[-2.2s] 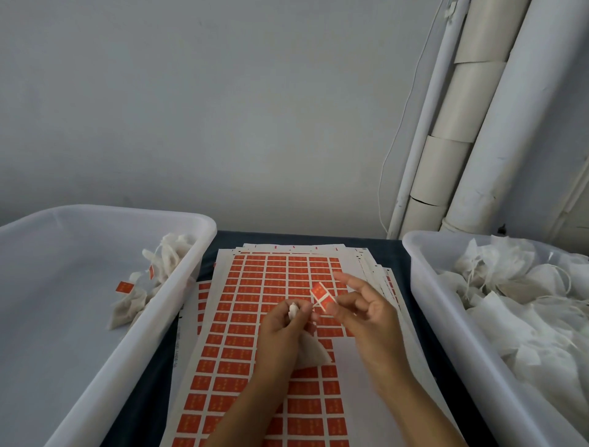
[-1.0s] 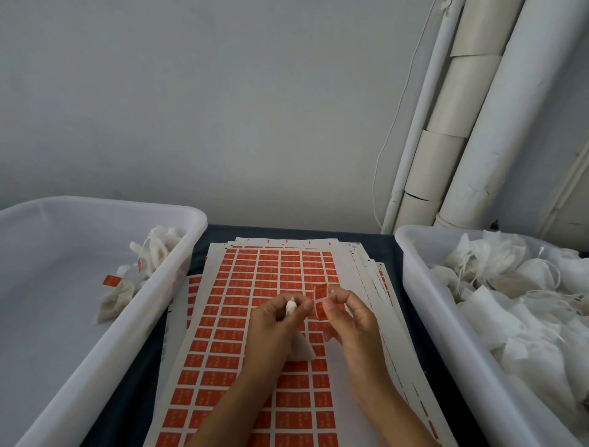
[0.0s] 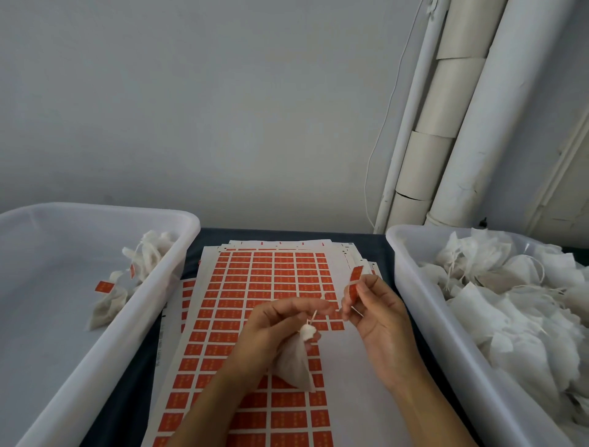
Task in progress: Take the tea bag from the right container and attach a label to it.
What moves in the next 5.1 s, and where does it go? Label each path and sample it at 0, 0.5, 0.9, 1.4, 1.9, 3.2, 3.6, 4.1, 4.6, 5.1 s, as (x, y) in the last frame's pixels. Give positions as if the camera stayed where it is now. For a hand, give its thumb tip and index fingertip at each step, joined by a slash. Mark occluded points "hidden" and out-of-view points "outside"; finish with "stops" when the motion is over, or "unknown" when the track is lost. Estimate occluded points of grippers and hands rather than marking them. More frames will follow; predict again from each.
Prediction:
white tea bag: (294, 361) (299, 370) (299, 372) (299, 371) (299, 372) (287, 376) (295, 367) (296, 362) (299, 369) (302, 373)
orange label: (354, 282) (330, 309) (324, 319) (323, 320) (318, 319) (318, 319) (321, 309) (317, 306) (324, 313) (332, 319)
left hand: (307, 306)/(331, 306) (326, 326)/(338, 295) (329, 332)/(338, 291) (323, 334)/(335, 295) (323, 336)/(336, 296) (317, 314)/(324, 330) (319, 310)/(322, 323) (313, 306)/(316, 317) (321, 315)/(328, 325) (326, 321)/(329, 326)
right hand: (355, 285)/(346, 283) (332, 305)/(329, 304) (323, 305)/(327, 283) (321, 306)/(323, 285) (315, 311)/(326, 277) (324, 311)/(315, 306) (345, 291)/(327, 287) (328, 300)/(323, 291) (326, 312)/(328, 313) (328, 305)/(332, 312)

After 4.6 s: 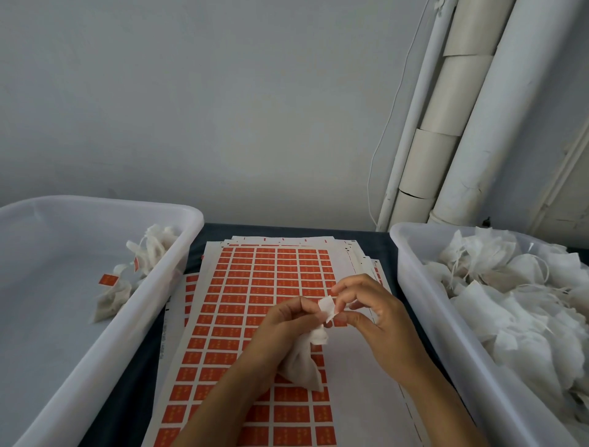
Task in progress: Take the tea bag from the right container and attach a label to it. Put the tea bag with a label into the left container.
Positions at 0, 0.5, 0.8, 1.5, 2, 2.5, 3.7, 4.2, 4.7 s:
white tea bag: (303, 364) (306, 368) (306, 368) (300, 368) (302, 369) (306, 367) (111, 231) (78, 340) (78, 340)
orange label: (328, 309) (336, 315) (335, 314) (325, 312) (328, 311) (333, 306) hidden (92, 326) (92, 326)
left hand: (324, 311)/(331, 320) (330, 317)/(332, 322) (329, 317)/(332, 322) (330, 315)/(334, 327) (320, 308)/(333, 328) (329, 311)/(333, 319) (133, 237)/(115, 248) (212, 245)/(178, 228) (410, 253)/(405, 243)
right hand: (330, 308)/(331, 309) (332, 301)/(335, 308) (333, 302)/(338, 308) (323, 303)/(336, 285) (325, 301)/(326, 319) (332, 300)/(322, 303) (170, 248)/(151, 242) (230, 230)/(211, 232) (407, 228)/(406, 228)

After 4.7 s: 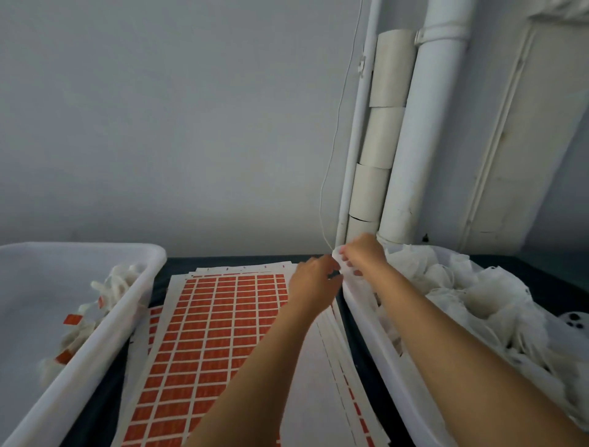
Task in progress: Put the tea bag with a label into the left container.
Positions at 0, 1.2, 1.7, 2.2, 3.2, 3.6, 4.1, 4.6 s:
white tea bag: hidden (278, 300) (278, 319) (262, 320) (255, 354) (258, 357) (255, 354) (263, 358)
left hand: (341, 271)/(339, 263) (290, 303)/(279, 297) (282, 325)/(281, 316) (271, 313)/(271, 309) (270, 320)/(272, 322) (273, 326)/(268, 322) (266, 323)/(265, 320) (278, 338)/(278, 333)
right hand: (342, 250)/(343, 250) (293, 265)/(296, 269) (277, 309)/(282, 300) (257, 317)/(260, 316) (267, 328)/(270, 325) (272, 325)/(277, 323) (275, 323)/(280, 322) (293, 316)/(295, 320)

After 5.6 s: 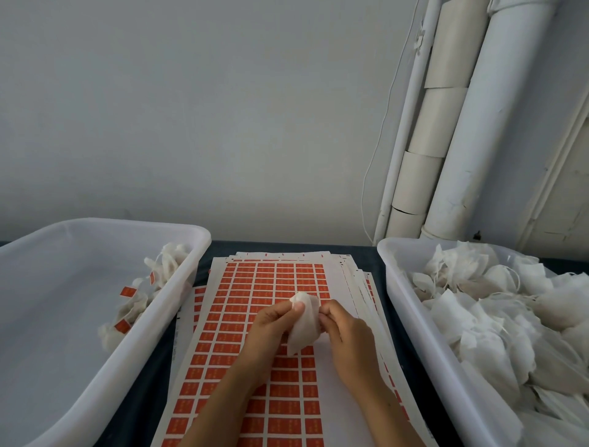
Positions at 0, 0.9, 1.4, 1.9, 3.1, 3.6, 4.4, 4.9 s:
white tea bag: (305, 323) (312, 320) (310, 328) (316, 341) (301, 340) (298, 340) (306, 326) (303, 332)
left hand: (305, 304)/(316, 312) (310, 312)/(307, 304) (315, 321)/(315, 307) (317, 321)/(311, 300) (301, 323)/(304, 313) (306, 317)/(309, 317) (323, 332)/(317, 314) (316, 319)/(319, 323)
right hand: (314, 315)/(312, 314) (311, 311)/(310, 313) (304, 314)/(303, 313) (315, 306)/(308, 303) (306, 319)/(309, 319) (300, 323)/(305, 309) (321, 308)/(320, 311) (314, 322)/(325, 320)

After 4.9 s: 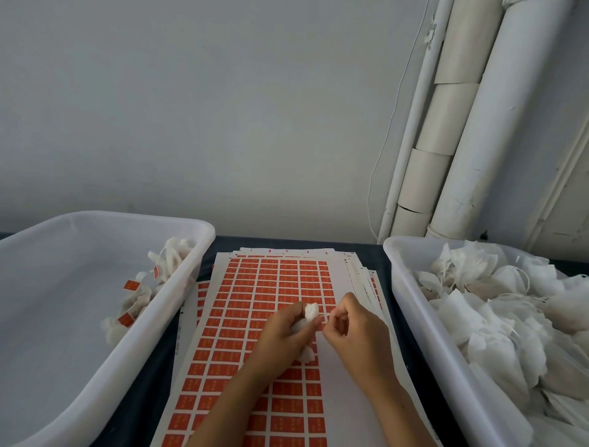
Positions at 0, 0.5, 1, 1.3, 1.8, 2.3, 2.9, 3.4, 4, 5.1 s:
white tea bag: (307, 330) (308, 333) (301, 328) (298, 331) stops
left hand: (321, 316)/(323, 321) (321, 312)/(320, 335) (309, 306)/(309, 328) (307, 309)/(304, 328) stops
right hand: (318, 320)/(330, 318) (331, 310)/(344, 312) (335, 309)/(341, 318) (342, 316)/(341, 310) (324, 328)/(330, 319) (326, 331)/(330, 320) (327, 333)/(328, 317) (327, 339)/(324, 314) stops

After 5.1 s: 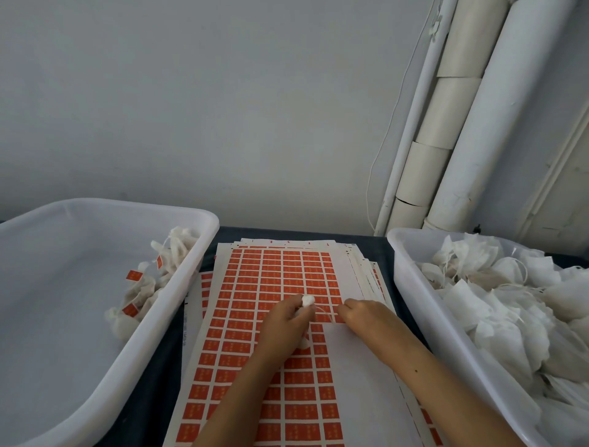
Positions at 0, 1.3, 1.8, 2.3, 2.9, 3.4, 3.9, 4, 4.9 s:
white tea bag: (305, 323) (299, 332) stops
left hand: (311, 298)/(314, 315) (303, 305)/(308, 324) stops
right hand: (337, 326)/(328, 301) (333, 336)/(319, 310) (336, 331)/(329, 311) (329, 333)/(326, 307) (329, 331)/(324, 306) (329, 332)/(324, 307) (334, 339)/(327, 311) (334, 341)/(324, 311) (334, 327)/(330, 315)

